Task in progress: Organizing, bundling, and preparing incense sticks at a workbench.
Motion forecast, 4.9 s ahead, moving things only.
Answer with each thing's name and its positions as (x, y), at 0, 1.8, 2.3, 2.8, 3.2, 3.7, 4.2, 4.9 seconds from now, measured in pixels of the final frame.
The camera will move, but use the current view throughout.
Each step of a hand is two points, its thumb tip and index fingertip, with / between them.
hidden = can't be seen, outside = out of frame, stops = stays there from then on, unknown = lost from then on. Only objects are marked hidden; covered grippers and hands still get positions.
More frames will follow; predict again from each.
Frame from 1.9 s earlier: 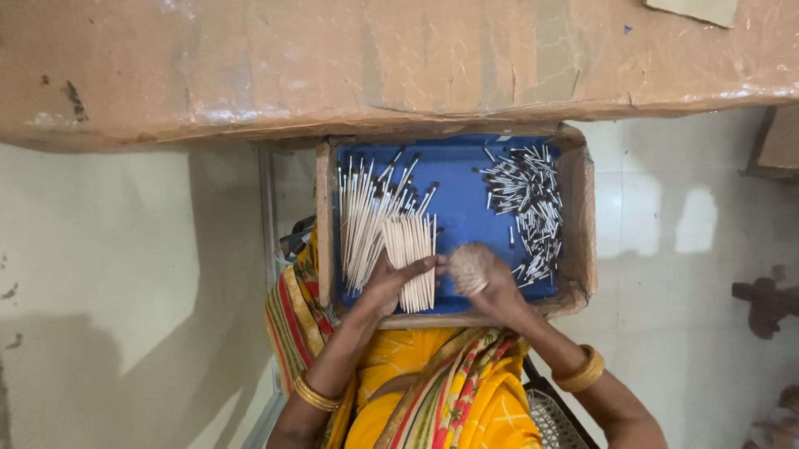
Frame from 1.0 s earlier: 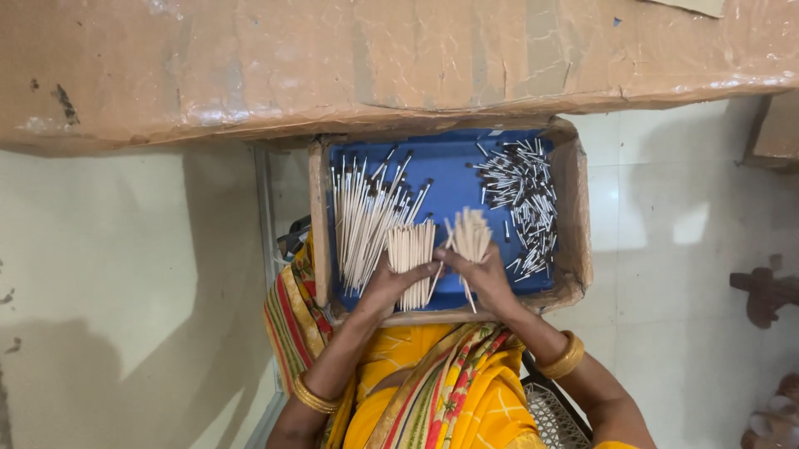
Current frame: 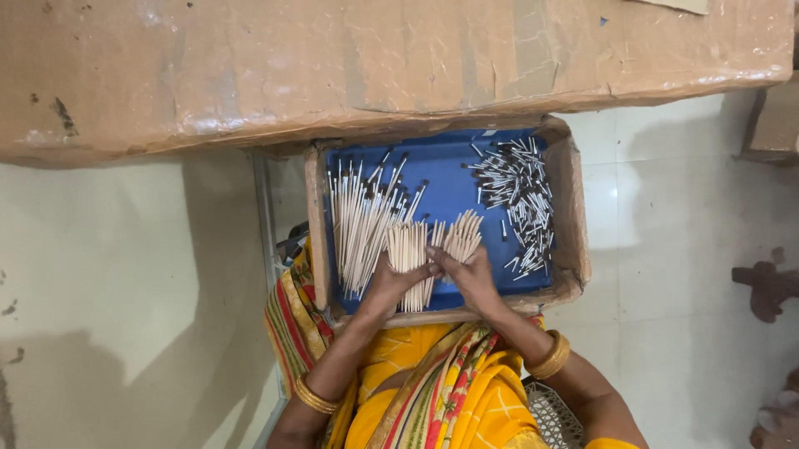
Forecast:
bundle of plain wooden sticks: (461, 242) (438, 248) (457, 235) (454, 236) (471, 242) (440, 285) (460, 246) (449, 285)
bundle of plain wooden sticks: (409, 263) hidden hidden hidden (404, 248) (407, 246) (412, 258) (407, 254)
right hand: (434, 251)/(433, 250) (444, 274)/(439, 253) (451, 259)/(448, 240) (445, 264)/(439, 259) (449, 246)/(439, 241) (436, 271)/(433, 249) (442, 252)/(441, 245) (447, 289)/(429, 265)

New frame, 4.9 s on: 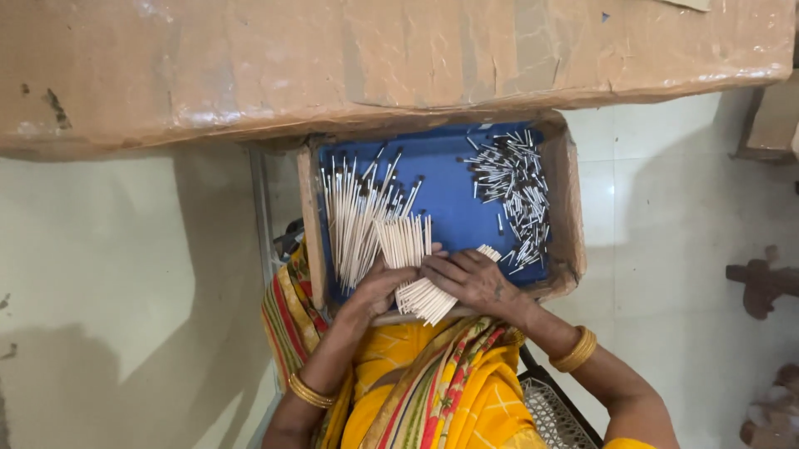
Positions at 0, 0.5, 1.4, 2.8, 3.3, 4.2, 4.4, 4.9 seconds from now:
bundle of plain wooden sticks: (446, 287) (460, 250) (455, 298) (449, 296) (459, 252) (460, 253) (442, 290) (452, 258)
right hand: (444, 291)/(426, 267) (442, 256)/(440, 241) (439, 286)/(440, 273) (437, 291)/(427, 286) (436, 259)/(433, 246) (444, 266)/(441, 242) (434, 300)/(426, 266) (437, 266)/(434, 254)

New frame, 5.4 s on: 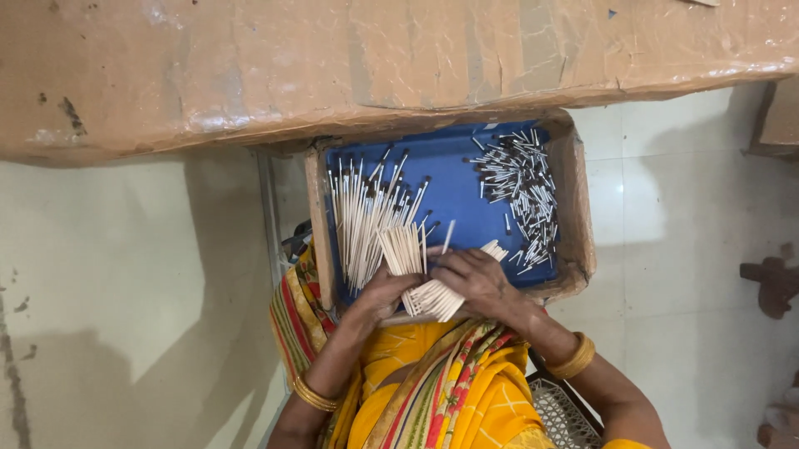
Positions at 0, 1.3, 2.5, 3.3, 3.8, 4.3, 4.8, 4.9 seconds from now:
bundle of plain wooden sticks: (449, 287) (448, 246) (461, 284) (460, 240) (473, 253) (460, 265) (459, 241) (449, 261)
left hand: (425, 277)/(433, 251) (432, 275)/(432, 252) (425, 270)/(439, 245) (430, 267)/(435, 247) (428, 270)/(443, 233) (430, 269)/(444, 233) (426, 268)/(432, 246) (423, 266)/(433, 249)
right hand: (432, 292)/(435, 266) (427, 260)/(428, 250) (453, 288)/(439, 270) (441, 254)/(439, 236) (456, 278)/(460, 248) (438, 282)/(442, 251) (437, 261)/(439, 242) (436, 270)/(439, 246)

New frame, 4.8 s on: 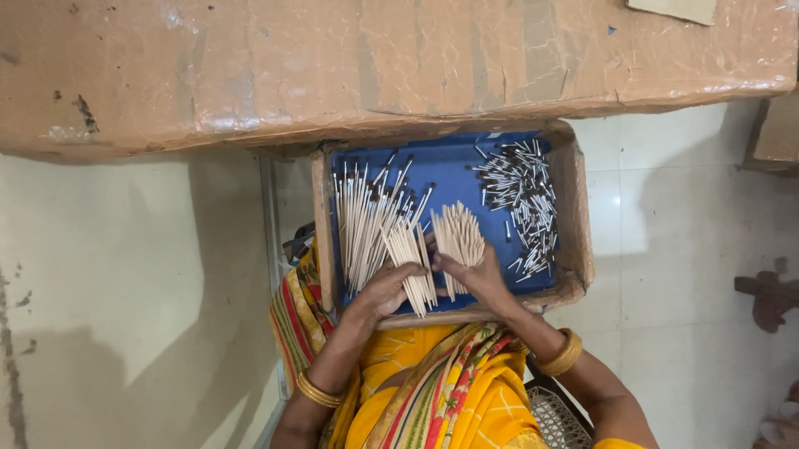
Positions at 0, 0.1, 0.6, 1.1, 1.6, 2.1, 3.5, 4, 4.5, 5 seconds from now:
bundle of plain wooden sticks: (458, 244) (449, 264) (454, 284) (459, 246) (468, 259) (451, 291) (451, 256) (451, 274) (444, 287) (430, 236)
left hand: (425, 270)/(431, 249) (423, 269)/(432, 252) (429, 270)/(444, 241) (429, 271)/(436, 239) (425, 272)/(439, 243) (423, 276)/(437, 250) (426, 276)/(430, 258) (415, 271)/(436, 249) (414, 270)/(435, 237) (411, 265)/(420, 228)
right hand: (437, 264)/(438, 245) (436, 273)/(439, 249) (448, 281)/(440, 272) (441, 257)/(442, 240) (452, 284)/(451, 253) (444, 295)/(432, 281) (432, 266)/(432, 249) (444, 290)/(445, 261) (437, 296)/(433, 262) (415, 252)/(417, 237)

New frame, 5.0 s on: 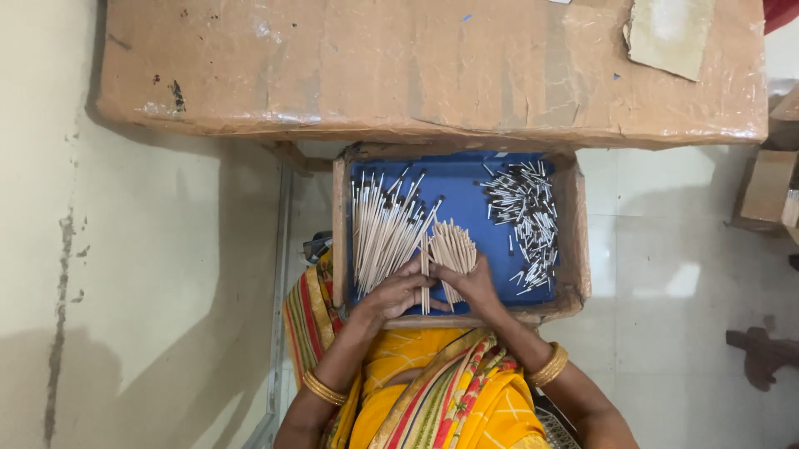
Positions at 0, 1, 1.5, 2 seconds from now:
bundle of plain wooden sticks: (452, 256) (521, 226) (545, 84) (528, 90)
left hand: (431, 281)/(443, 248) (470, 215)/(485, 200) (582, 112)/(600, 6) (583, 98)/outside
right hand: (436, 269)/(439, 256) (503, 204)/(511, 176) (554, 106)/(555, 60) (505, 115)/(513, 75)

